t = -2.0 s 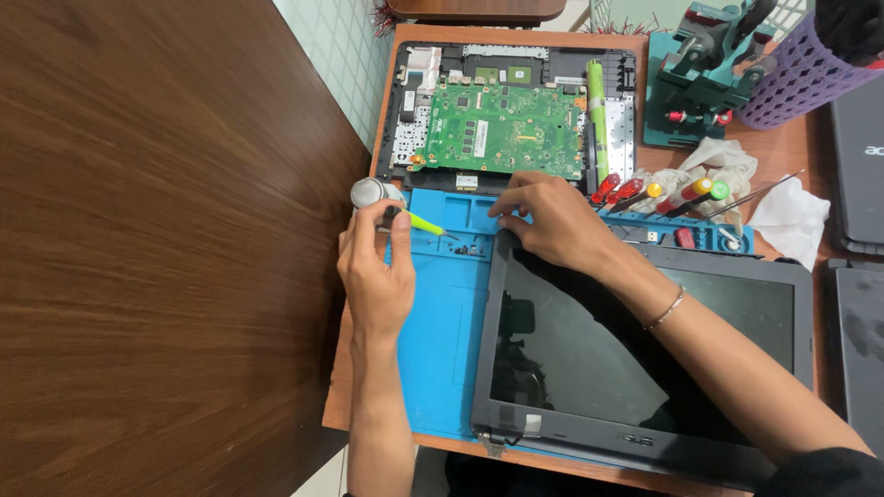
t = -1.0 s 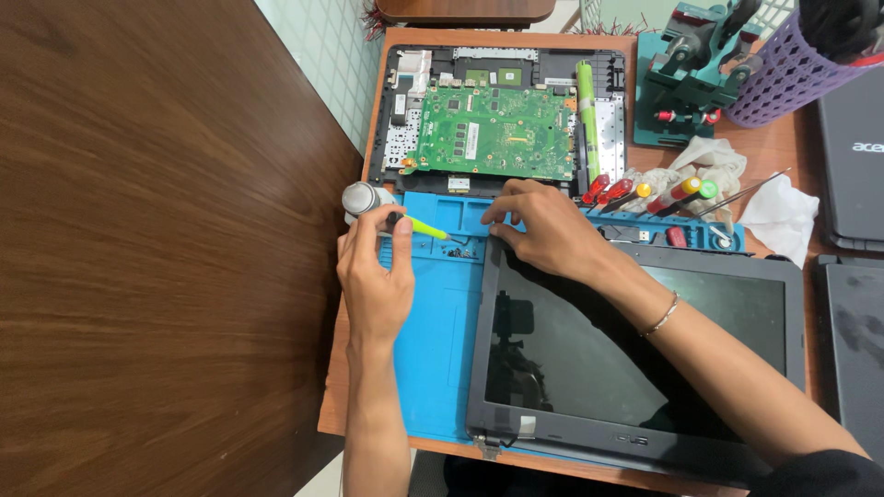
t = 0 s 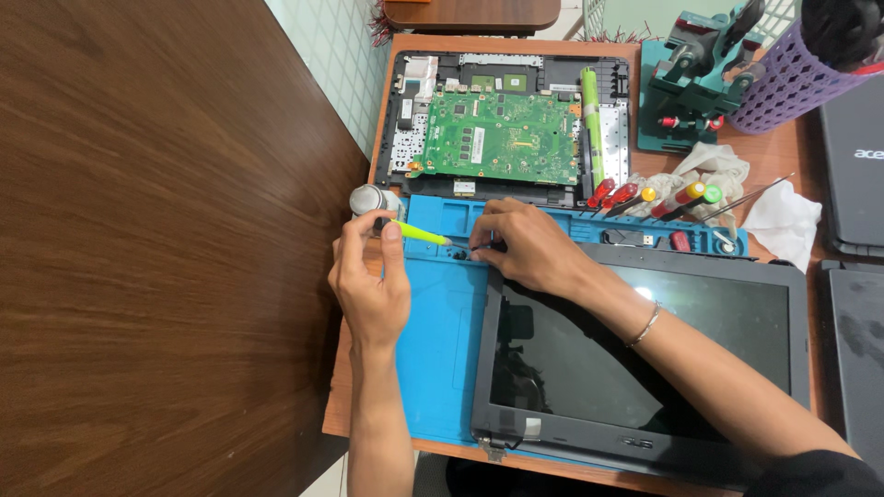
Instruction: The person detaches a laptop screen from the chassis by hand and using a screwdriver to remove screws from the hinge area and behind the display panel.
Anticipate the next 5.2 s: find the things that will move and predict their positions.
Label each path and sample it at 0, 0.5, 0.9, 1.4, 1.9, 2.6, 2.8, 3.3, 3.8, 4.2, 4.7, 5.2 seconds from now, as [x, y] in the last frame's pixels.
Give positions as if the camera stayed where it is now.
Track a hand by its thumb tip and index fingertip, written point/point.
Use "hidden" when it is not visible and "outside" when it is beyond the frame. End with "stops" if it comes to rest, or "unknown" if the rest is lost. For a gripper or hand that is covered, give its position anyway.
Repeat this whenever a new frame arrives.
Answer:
lime-green precision screwdriver: [421, 235] [421, 235] [422, 235] [422, 238] [426, 258] [410, 321] [415, 332] [427, 346] [454, 313] [454, 313] hidden hidden
black ASUS laptop screen: [639, 355] [639, 355] [639, 355] [639, 355] [639, 355] [639, 355] [639, 355] [639, 355] [631, 368] [633, 363] [662, 302] [679, 221]
tiny black screw: hidden hidden hidden hidden [464, 301] [458, 286] [458, 286] [452, 287] [463, 288] [463, 288] hidden hidden
left hand: [395, 226]/[390, 216] [396, 228]/[391, 217] [399, 227]/[392, 218] [396, 228]/[388, 219] [399, 221]/[397, 218] [381, 348]/[381, 338] [400, 368]/[392, 358] [425, 389]/[409, 382] [501, 340]/[487, 329] [504, 339]/[485, 326] [505, 308]/[489, 290] [533, 222]/[502, 214]
right hand: [478, 259]/[479, 246] [476, 263]/[483, 247] [475, 264]/[480, 249] [477, 270]/[475, 246] [570, 305]/[565, 274] [738, 357]/[739, 320] [764, 368]/[769, 332] [823, 371]/[851, 348] [818, 375]/[824, 354] [810, 373]/[828, 343] outside outside

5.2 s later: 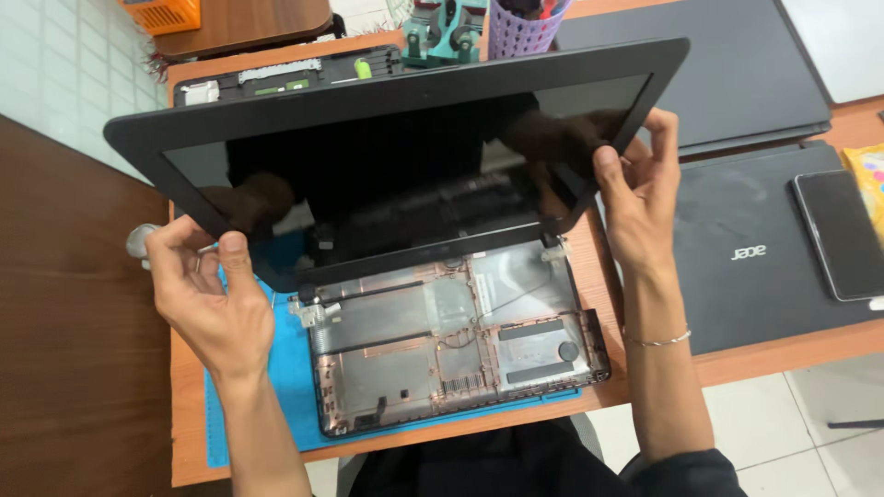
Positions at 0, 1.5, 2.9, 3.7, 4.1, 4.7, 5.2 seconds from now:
black ASUS laptop screen: [412, 179] [419, 161] [438, 149] [433, 133] [441, 139] [438, 139] [457, 154]
left hand: [236, 227]/[213, 228] [241, 205]/[222, 210] [259, 203]/[240, 193] [282, 217]/[266, 198] [289, 226]/[272, 199] [304, 243]/[272, 199] [313, 240]/[288, 207]
right hand: [597, 147]/[623, 116] [596, 135]/[623, 124] [581, 129]/[598, 120] [550, 182]/[559, 140] [547, 194]/[560, 147] [550, 203]/[568, 147] [556, 212]/[573, 156]

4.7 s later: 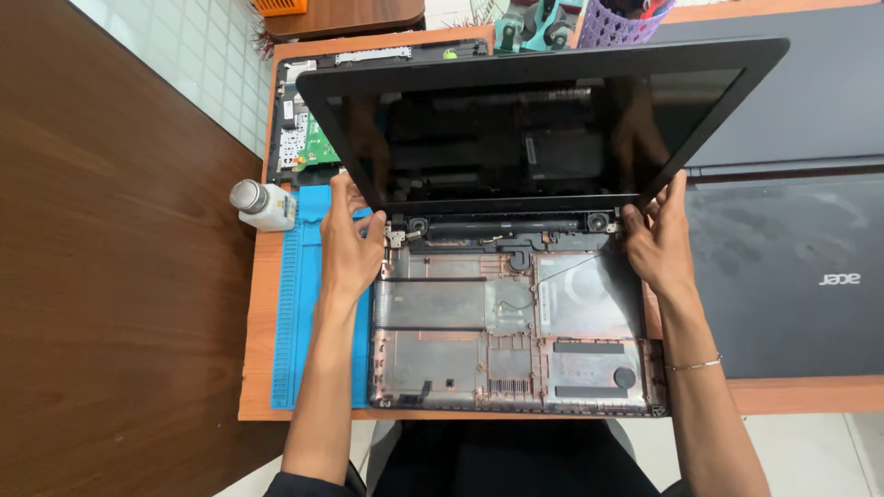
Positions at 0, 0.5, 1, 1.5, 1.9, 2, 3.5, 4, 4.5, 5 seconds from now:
lime-green precision screwdriver: hidden hidden hidden hidden hidden hidden [320, 325] [324, 281] [324, 272] [298, 276]
black ASUS laptop screen: [522, 133] [538, 149] [540, 144] [543, 145] [542, 143] [544, 143] [510, 142] [500, 134] [505, 132] [497, 129]
tiny black screw: hidden hidden hidden hidden hidden hidden hidden [345, 241] [359, 237] [325, 232]
left hand: [382, 214]/[361, 169] [390, 213]/[374, 179] [387, 212]/[371, 174] [388, 213]/[371, 180] [388, 202]/[367, 166] [382, 191]/[364, 161] [347, 241]/[332, 241] [332, 284]/[316, 294] [330, 277]/[327, 276] [304, 275]/[302, 278]
right hand: [627, 210]/[657, 155] [632, 220]/[661, 165] [631, 222]/[651, 186] [651, 172]/[707, 143] [650, 168]/[708, 147] [651, 171]/[709, 147] [451, 121]/[463, 88] [440, 117]/[460, 87] [437, 115]/[451, 83] [438, 113]/[442, 74]

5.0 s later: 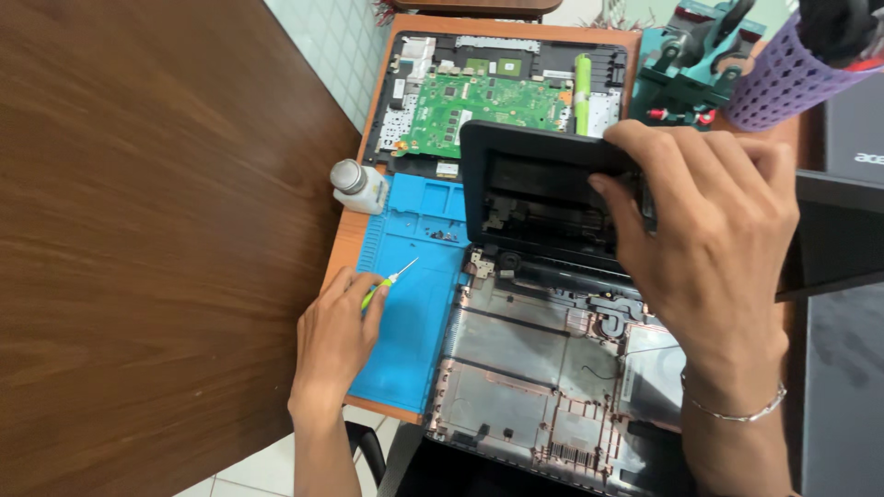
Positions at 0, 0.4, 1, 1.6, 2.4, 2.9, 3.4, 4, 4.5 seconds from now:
lime-green precision screwdriver: [380, 289] [374, 273] [396, 276] [501, 244] [511, 249] [531, 246] [483, 263] [457, 266] [455, 263]
black ASUS laptop screen: [670, 217] [663, 209] [673, 208] [699, 219] [698, 222] [693, 223] [689, 224] [671, 212] [671, 211]
tiny black screw: [413, 246] [411, 243] [453, 248] [578, 226] [576, 227] [580, 227] [524, 252] hidden hidden
left hand: [383, 287]/[379, 287] [378, 273]/[375, 270] [397, 279]/[395, 271] [496, 254]/[493, 235] [496, 260]/[499, 240] [515, 260]/[517, 229] [474, 273]/[464, 260] [451, 273]/[440, 272] [452, 271]/[443, 267]
right hand: [596, 175]/[623, 142] [607, 173]/[609, 178] [597, 202]/[596, 187] [574, 248]/[586, 212] [581, 237]/[586, 222] [579, 234]/[584, 219] [591, 234]/[580, 204] [625, 199]/[589, 184] [622, 199]/[597, 182]

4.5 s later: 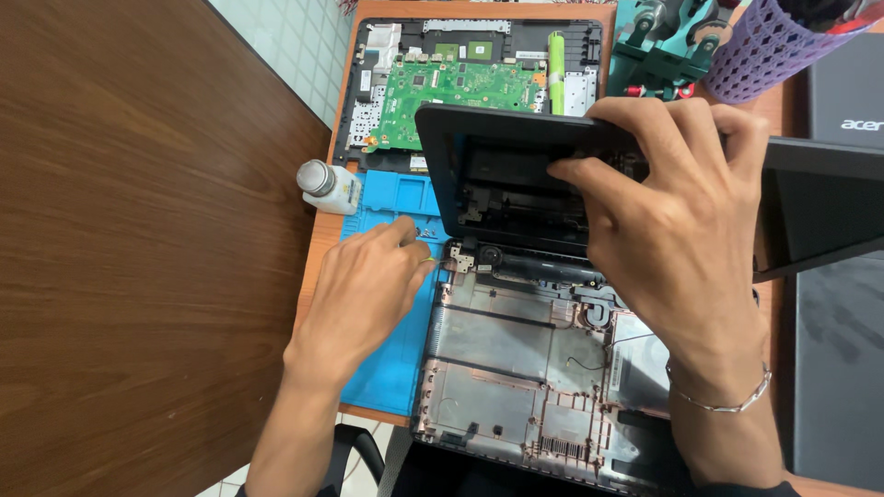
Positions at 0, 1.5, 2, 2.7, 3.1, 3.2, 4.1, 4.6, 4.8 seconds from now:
left hand: [427, 268]/[418, 264] [424, 261]/[419, 271] [426, 267]/[430, 269] [434, 269]/[443, 267] [432, 268]/[436, 269] [435, 267]/[441, 268] stops

